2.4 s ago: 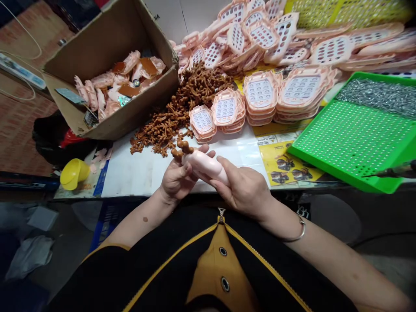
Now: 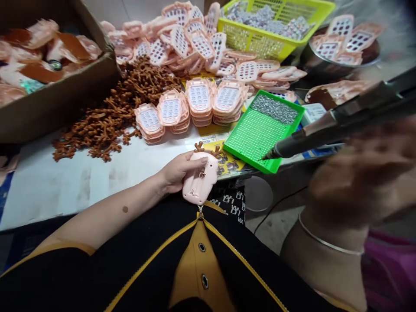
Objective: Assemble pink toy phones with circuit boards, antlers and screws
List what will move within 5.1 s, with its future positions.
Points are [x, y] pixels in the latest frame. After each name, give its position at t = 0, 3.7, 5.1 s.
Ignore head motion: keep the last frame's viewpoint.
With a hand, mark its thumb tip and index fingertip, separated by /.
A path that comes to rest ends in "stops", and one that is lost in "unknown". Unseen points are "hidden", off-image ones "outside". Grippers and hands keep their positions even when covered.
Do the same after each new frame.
pink toy phone with brown antlers: [200, 178] [220, 178] [216, 184]
electric screwdriver: [348, 120] [292, 146] [282, 140]
left hand: [211, 160]/[210, 158] [231, 176]/[230, 171] [226, 185]/[227, 181]

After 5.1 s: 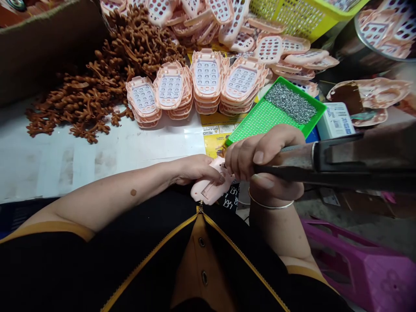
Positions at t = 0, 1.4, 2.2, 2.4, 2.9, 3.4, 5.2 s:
pink toy phone with brown antlers: [212, 183] [208, 149] [210, 150] [211, 150] [210, 150] [209, 148] [198, 185]
electric screwdriver: [328, 161] [373, 165] [327, 175] [337, 182] hidden hidden [347, 209]
left hand: [223, 186]/[225, 182] [214, 148]/[215, 142] [219, 149]/[217, 142] [219, 149]/[217, 142] [219, 148]/[216, 139] [217, 145]/[214, 137] [186, 182]/[199, 173]
right hand: [248, 185]/[264, 173] [352, 157]/[332, 166] [246, 180]/[263, 172] [257, 189]/[276, 176] unknown

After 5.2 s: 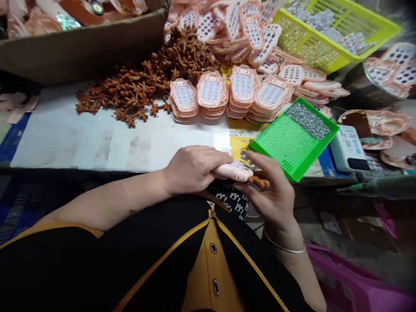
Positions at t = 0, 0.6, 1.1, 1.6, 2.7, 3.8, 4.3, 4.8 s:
pink toy phone with brown antlers: [232, 172] [191, 165] [167, 165] [104, 167] hidden hidden hidden hidden
left hand: [221, 168]/[233, 161] [185, 169]/[188, 160] [164, 179]/[164, 168] [82, 180]/[109, 158] [36, 51]/[33, 32] unknown

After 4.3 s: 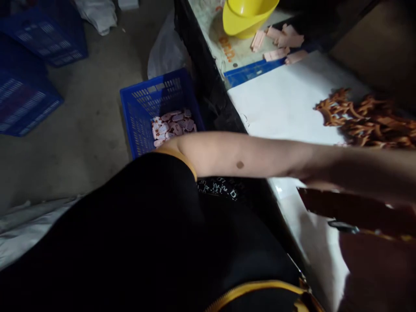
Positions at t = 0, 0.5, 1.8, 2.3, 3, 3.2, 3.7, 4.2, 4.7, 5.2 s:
pink phone back shell with speaker: hidden [362, 131] hidden outside outside outside outside [410, 279] [330, 263] [330, 263]
green and brown circuit board: hidden [351, 160] hidden hidden hidden outside outside [364, 309] outside outside

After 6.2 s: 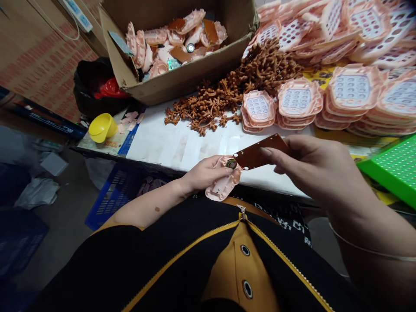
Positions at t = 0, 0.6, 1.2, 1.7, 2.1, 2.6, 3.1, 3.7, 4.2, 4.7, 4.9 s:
pink phone back shell with speaker: [223, 179] [218, 177] [217, 172] [220, 169] [219, 169] [217, 168] stops
green and brown circuit board: [261, 152] [252, 148] [227, 168] [224, 168] stops
left hand: [237, 171]/[238, 168] [228, 170]/[232, 164] [226, 161]/[231, 154] [225, 158]/[231, 153] [223, 158]/[229, 152] stops
right hand: [259, 152]/[266, 161] [252, 143]/[256, 154] [232, 180]/[224, 170] [224, 184]/[219, 174] [221, 185]/[218, 174] [219, 185]/[219, 171] [221, 183]/[218, 170] [219, 183]/[216, 168] [227, 175]/[221, 168] stops

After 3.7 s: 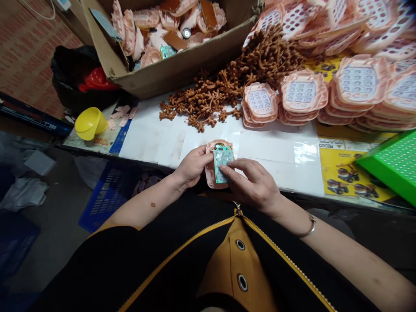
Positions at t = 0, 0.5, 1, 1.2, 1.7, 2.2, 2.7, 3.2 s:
pink phone back shell with speaker: [218, 165] [219, 164] [219, 164] [219, 164] [220, 168] [224, 174] [231, 173] [275, 174]
green and brown circuit board: [224, 165] [223, 165] [224, 166] [225, 166] [223, 168] [226, 174] [233, 176] [279, 174]
left hand: [224, 154]/[231, 147] [223, 155]/[229, 147] [224, 153]/[229, 146] [225, 155]/[229, 147] [221, 162]/[230, 151] [236, 168]/[238, 161] [247, 168]/[250, 165] [305, 174]/[299, 163]
right hand: [220, 183]/[218, 167] [229, 174]/[223, 167] [230, 175]/[222, 167] [230, 176]/[221, 167] [219, 188]/[217, 170] [232, 156]/[228, 151] [241, 157]/[245, 162] [288, 176]/[291, 154]

